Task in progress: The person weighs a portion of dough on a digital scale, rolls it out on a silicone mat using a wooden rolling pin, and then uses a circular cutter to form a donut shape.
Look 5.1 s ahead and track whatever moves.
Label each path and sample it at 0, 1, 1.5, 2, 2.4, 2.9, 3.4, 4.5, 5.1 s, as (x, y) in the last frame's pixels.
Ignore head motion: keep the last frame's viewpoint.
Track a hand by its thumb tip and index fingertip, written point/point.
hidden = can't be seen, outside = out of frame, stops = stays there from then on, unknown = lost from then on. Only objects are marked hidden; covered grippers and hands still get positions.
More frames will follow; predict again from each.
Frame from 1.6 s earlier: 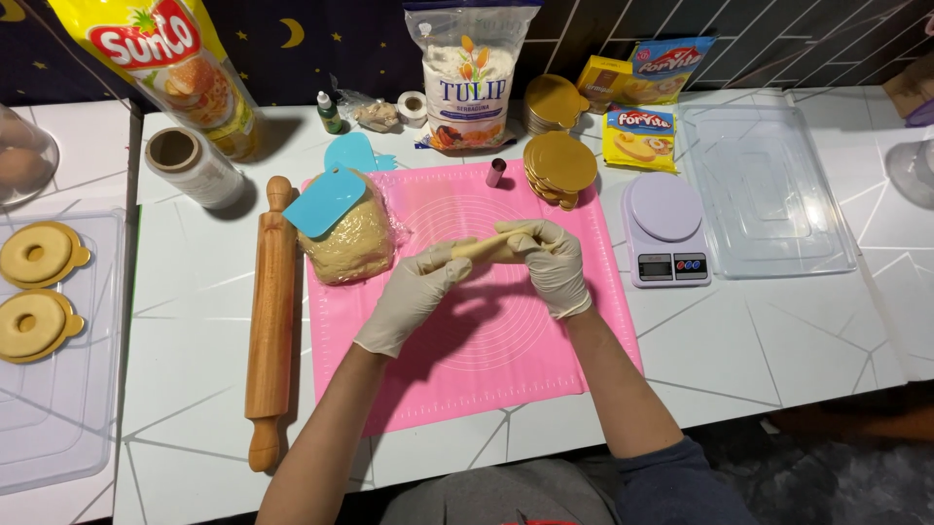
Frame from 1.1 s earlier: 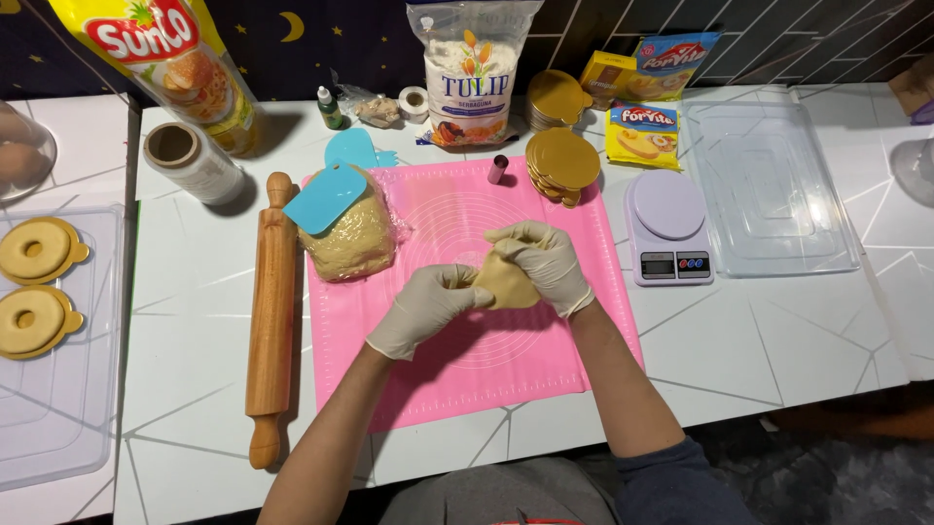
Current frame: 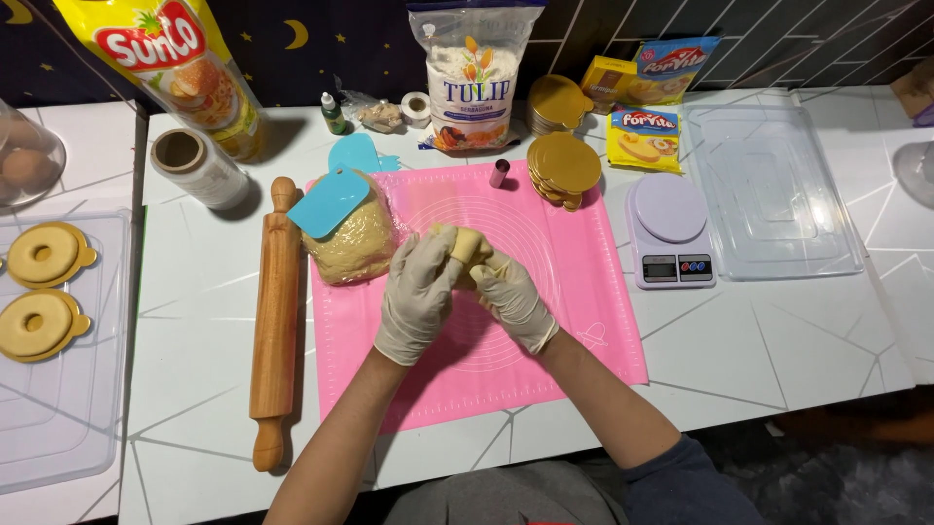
small piece of pale yellow dough: (467, 251) (492, 248) (475, 311) (472, 314) (472, 320) (480, 303) (483, 256) stops
left hand: (459, 259)/(469, 249) (491, 276)/(440, 216) (478, 311)/(462, 216) (472, 315)/(460, 217) (473, 290)/(466, 221) (444, 297)/(474, 228) (490, 273)/(474, 246) (483, 270)/(450, 224) (479, 267)/(475, 244)
right hand: (454, 255)/(445, 257) (500, 248)/(502, 211) (455, 288)/(458, 295) (458, 294)/(463, 302) (448, 298)/(453, 308) (467, 276)/(470, 289) (498, 242)/(494, 224) (476, 258)/(477, 250) (477, 268)/(478, 252)

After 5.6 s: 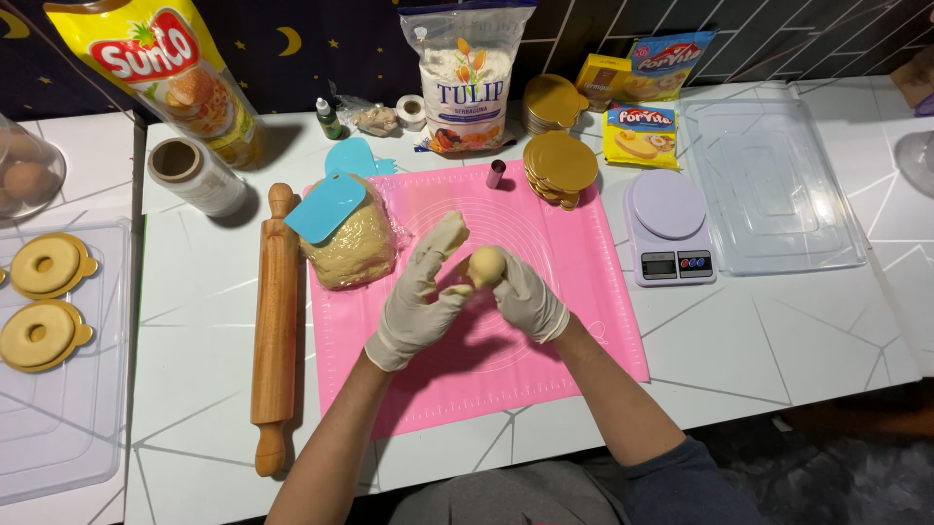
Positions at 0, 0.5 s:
small piece of pale yellow dough: (486, 267) (469, 287)
left hand: (467, 282)/(455, 225) (490, 322)/(482, 265)
right hand: (480, 277)/(472, 257) (469, 274)/(457, 275)

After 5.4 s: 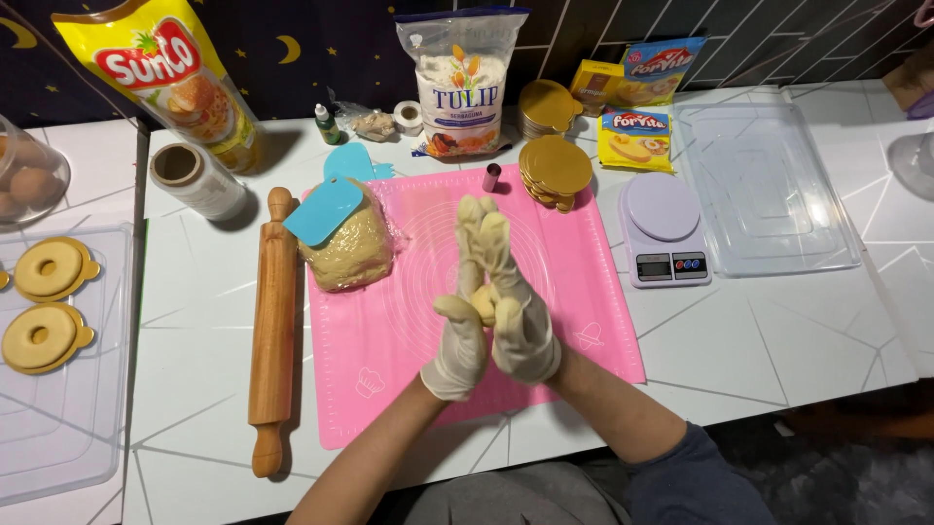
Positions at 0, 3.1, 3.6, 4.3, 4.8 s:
small piece of pale yellow dough: (485, 305) (478, 276) (486, 282) (452, 291) (474, 281)
left hand: (453, 280)/(447, 223) (429, 288)/(436, 186) (404, 284)/(410, 178) (448, 303)/(427, 296) (426, 262)/(428, 248)
right hand: (467, 271)/(473, 204) (498, 284)/(471, 212) (470, 283)/(465, 253) (433, 293)/(424, 252) (455, 308)/(466, 263)

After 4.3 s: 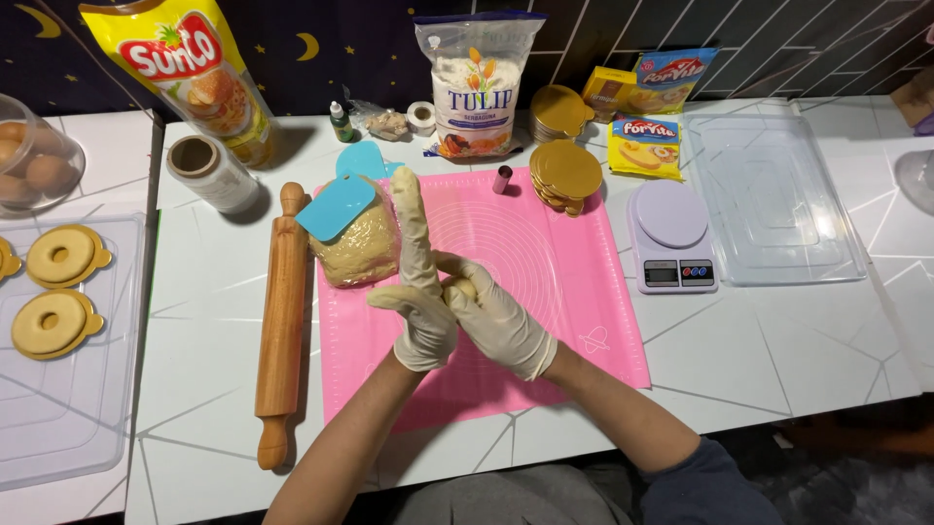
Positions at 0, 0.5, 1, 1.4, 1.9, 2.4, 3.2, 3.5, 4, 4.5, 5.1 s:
small piece of pale yellow dough: (463, 290) (484, 281) (477, 279) (476, 281) (484, 281) (486, 278) (477, 273) (471, 279) (480, 281) stops
left hand: (458, 302)/(437, 295) (435, 262)/(438, 248) (477, 294)/(460, 269) (481, 292)/(462, 260) (510, 321)/(485, 264) (523, 320)/(490, 262) (420, 273)/(423, 236) (427, 274)/(430, 241) (488, 312)/(480, 266) (522, 312)/(492, 264) (458, 287)/(451, 246)
right hand: (444, 291)/(436, 250) (464, 308)/(476, 264) (482, 293)/(483, 260) (479, 295)/(483, 264) (513, 268)/(510, 247) (521, 264)/(518, 242) (471, 303)/(470, 260) (457, 320)/(457, 274) (519, 275)/(511, 245) (533, 262)/(521, 239) (491, 298)/(484, 262)

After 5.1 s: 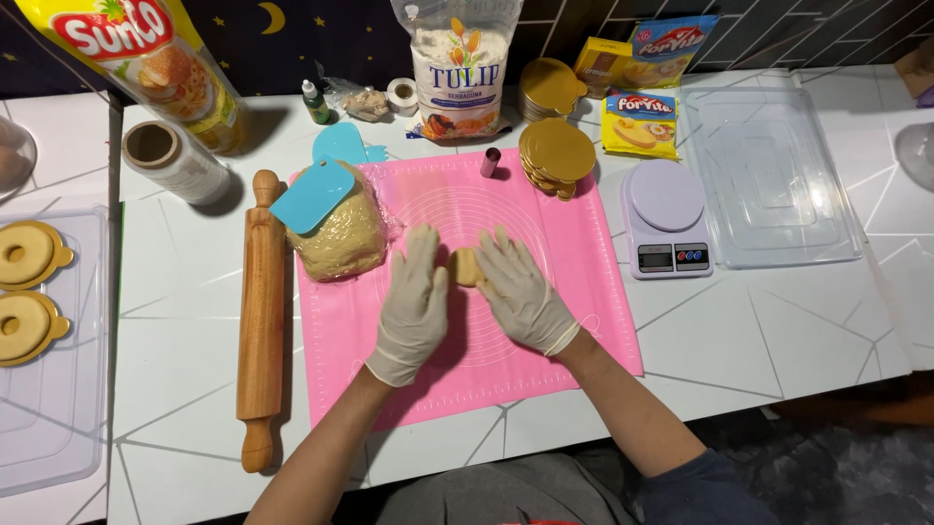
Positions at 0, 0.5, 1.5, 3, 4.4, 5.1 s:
left hand: (446, 277)/(437, 234) (404, 265)/(404, 229) (500, 299)/(476, 254) (427, 289)/(438, 243) (505, 301)/(489, 254) (407, 266)/(414, 229)
right hand: (481, 287)/(474, 250) (448, 313)/(452, 262) (523, 252)/(514, 222) (444, 327)/(449, 269) (527, 255)/(515, 229) (466, 299)/(462, 256)

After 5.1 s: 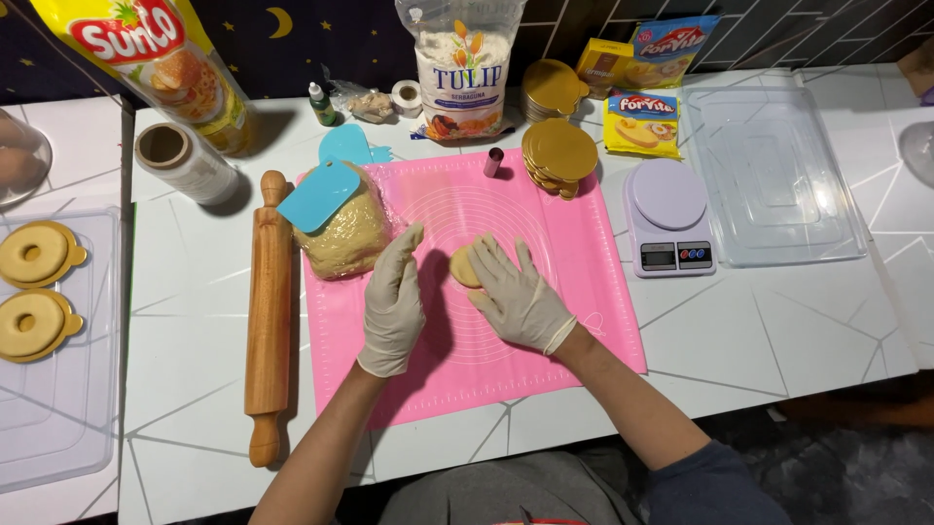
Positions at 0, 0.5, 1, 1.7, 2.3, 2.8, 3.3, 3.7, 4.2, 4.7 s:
left hand: (410, 265)/(418, 229) (415, 273)/(424, 239) (487, 320)/(485, 271) (511, 322)/(496, 264) (484, 281)/(489, 247) (403, 264)/(408, 236) (415, 274)/(424, 241) (450, 295)/(460, 253) (505, 332)/(481, 271) (509, 335)/(484, 273)
right hand: (469, 297)/(464, 255) (446, 316)/(450, 263) (533, 253)/(520, 219) (530, 248)/(516, 220) (525, 251)/(511, 224) (462, 294)/(460, 253) (440, 313)/(448, 259) (486, 287)/(473, 246) (518, 255)/(506, 226) (518, 257)/(505, 229)

